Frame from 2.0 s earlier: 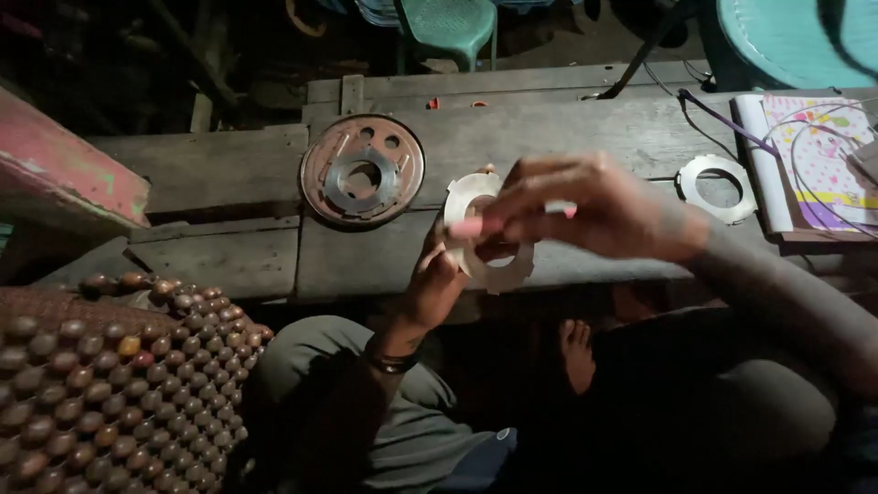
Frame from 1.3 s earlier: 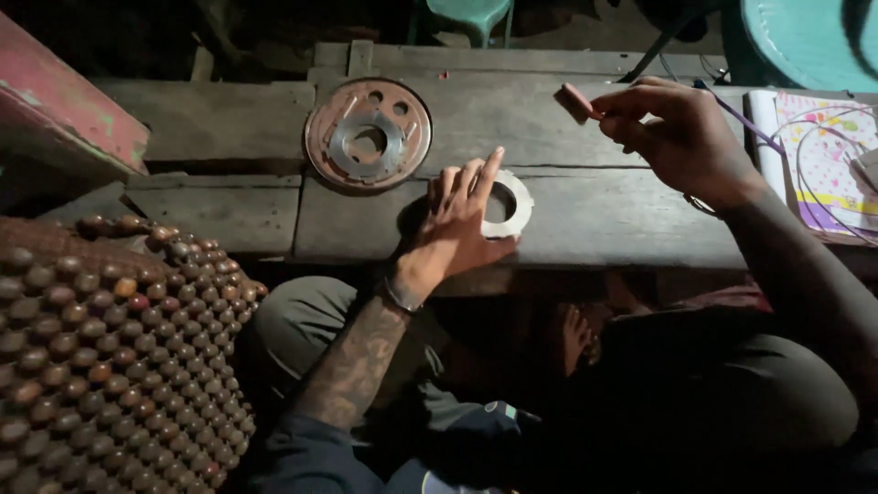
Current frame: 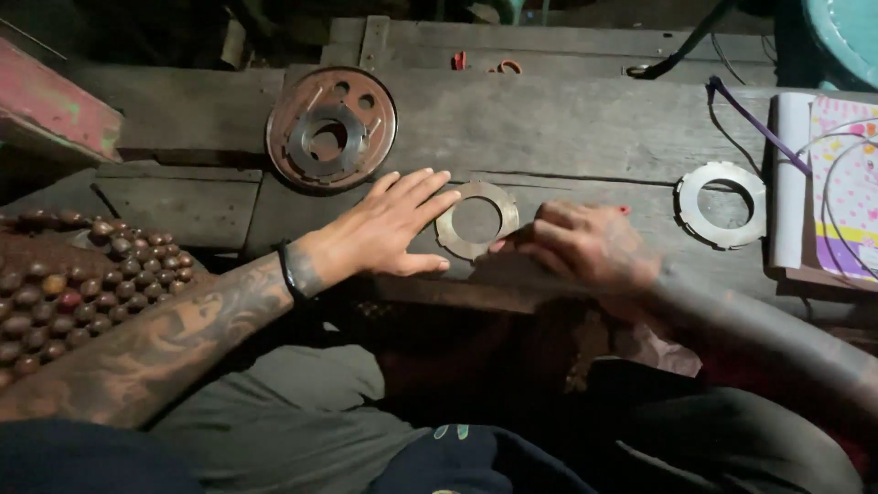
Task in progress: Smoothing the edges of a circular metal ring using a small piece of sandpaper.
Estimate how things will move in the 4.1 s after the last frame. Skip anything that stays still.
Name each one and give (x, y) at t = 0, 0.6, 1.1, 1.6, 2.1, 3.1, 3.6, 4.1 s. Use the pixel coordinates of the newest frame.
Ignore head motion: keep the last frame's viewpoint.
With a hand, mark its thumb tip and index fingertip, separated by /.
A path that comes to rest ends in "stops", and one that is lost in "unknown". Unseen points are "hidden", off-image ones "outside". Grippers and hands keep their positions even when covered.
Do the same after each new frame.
notched flat metal ring: (476, 220) (464, 219) (457, 216) (451, 207) (455, 217) stops
small red-handled brush-like sanding tool: (556, 229) (548, 183) (551, 192) (528, 204) (526, 220) (543, 210) stops
left hand: (443, 268)/(455, 193) (428, 247)/(452, 194) (416, 230)/(451, 186) (449, 259)/(460, 160) (445, 272)/(466, 179) (451, 270)/(468, 181) stops
right hand: (527, 247)/(535, 242) (512, 201)/(532, 198) (510, 203)/(538, 202) (491, 224)/(510, 216) (489, 239)/(510, 227) (502, 228)/(535, 222) stops

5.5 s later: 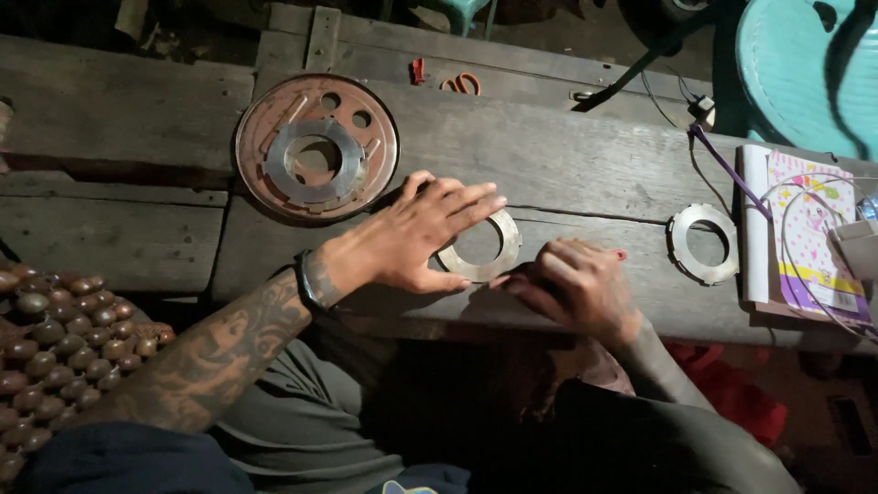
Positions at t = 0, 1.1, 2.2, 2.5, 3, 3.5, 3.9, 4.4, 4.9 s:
small red-handled brush-like sanding tool: (556, 269) (563, 258) (567, 256) (560, 266) (561, 267) (562, 266) (569, 257) (569, 260) (567, 264)
left hand: (465, 288)/(497, 202) (457, 280)/(504, 197) (456, 280)/(504, 197) (457, 281)/(503, 197) (455, 278)/(497, 208) (457, 280)/(489, 224) stops
right hand: (515, 284)/(539, 279) (525, 264)/(541, 262) (541, 261)/(543, 257) (531, 277)/(535, 270) (529, 275)/(533, 272) (524, 275)/(537, 276) (534, 258)/(540, 261) (537, 262)/(543, 265) (533, 266)/(543, 269)

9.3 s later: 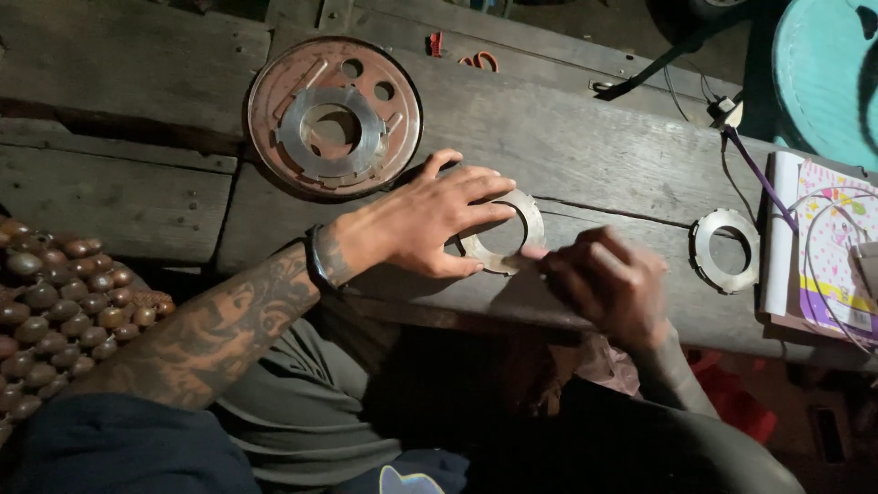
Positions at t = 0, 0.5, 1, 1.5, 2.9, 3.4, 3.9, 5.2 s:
small red-handled brush-like sanding tool: (591, 259) (593, 252) (591, 255) (585, 259) (578, 262) (606, 258) (610, 248) (604, 247)
left hand: (474, 268)/(509, 214) (475, 268)/(508, 215) (474, 269)/(506, 215) (474, 268)/(507, 216) (470, 267)/(505, 216) (446, 269)/(512, 211) (444, 268)/(522, 205) (487, 278)/(495, 219)
right hand: (556, 259)/(562, 263) (555, 248)/(562, 246) (555, 252)/(564, 253) (550, 254)/(560, 260) (536, 266)/(545, 265) (563, 251)/(574, 258) (571, 243)/(589, 239) (557, 252)/(567, 246)

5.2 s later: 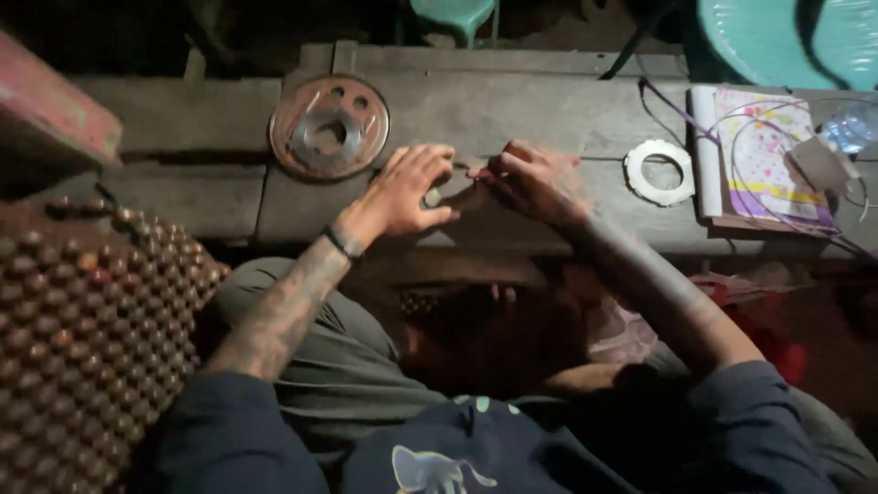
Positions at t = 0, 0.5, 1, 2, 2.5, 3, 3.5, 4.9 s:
notched flat metal ring: (450, 185) (452, 182) (450, 187) (468, 184) (448, 193) (459, 186) (460, 200) (460, 203)
small red-handled brush-like sanding tool: (521, 167) (514, 158) (500, 199) (528, 188) (516, 192) (509, 204) (511, 201) (522, 223)
left hand: (452, 220)/(449, 175) (459, 216)/(453, 150) (456, 221)/(454, 160) (203, 346)/(208, 281) (445, 233)/(431, 177) (442, 216)/(446, 196) (451, 241)/(443, 212) (448, 242)/(442, 197)
right hand: (486, 179)/(496, 174) (497, 175)/(486, 161) (473, 211)/(469, 201) (494, 188)/(498, 179) (484, 198)/(486, 193) (482, 208)/(484, 204) (481, 211)/(488, 210) (493, 228)/(502, 235)

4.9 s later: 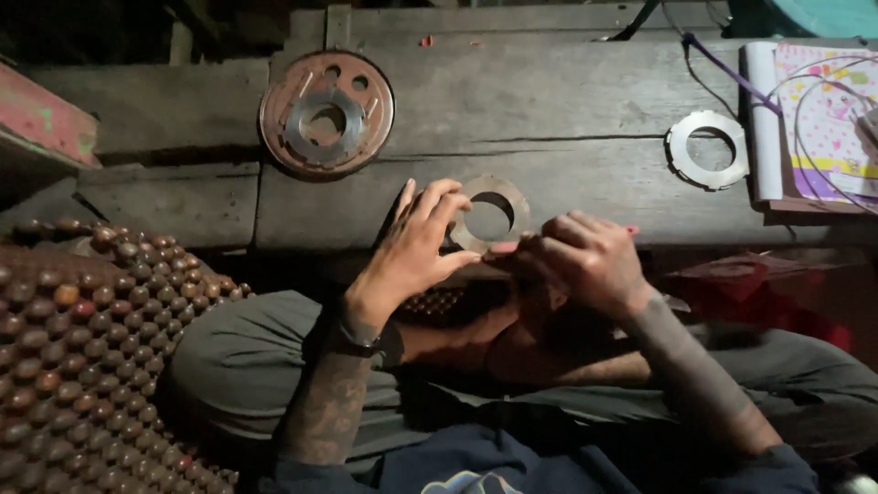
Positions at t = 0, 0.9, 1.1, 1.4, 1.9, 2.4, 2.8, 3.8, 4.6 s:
notched flat metal ring: (488, 215) (491, 233) (491, 231) (492, 234) (495, 241) stops
small red-handled brush-like sanding tool: (562, 239) (593, 223) (553, 264) (584, 239) (556, 260) (571, 242) (588, 230) (582, 236) (609, 215)
left hand: (476, 260)/(468, 209) (485, 280)/(473, 191) (483, 280)/(474, 190) (482, 283)/(477, 192) (475, 286)/(486, 198) stops
right hand: (529, 245)/(539, 252) (558, 226)/(567, 230) (523, 276)/(535, 281) (545, 250)/(559, 247) (521, 284)/(530, 270) (535, 262)/(555, 260) (556, 244)/(565, 247) (550, 249)/(556, 243) (569, 218)/(578, 216)

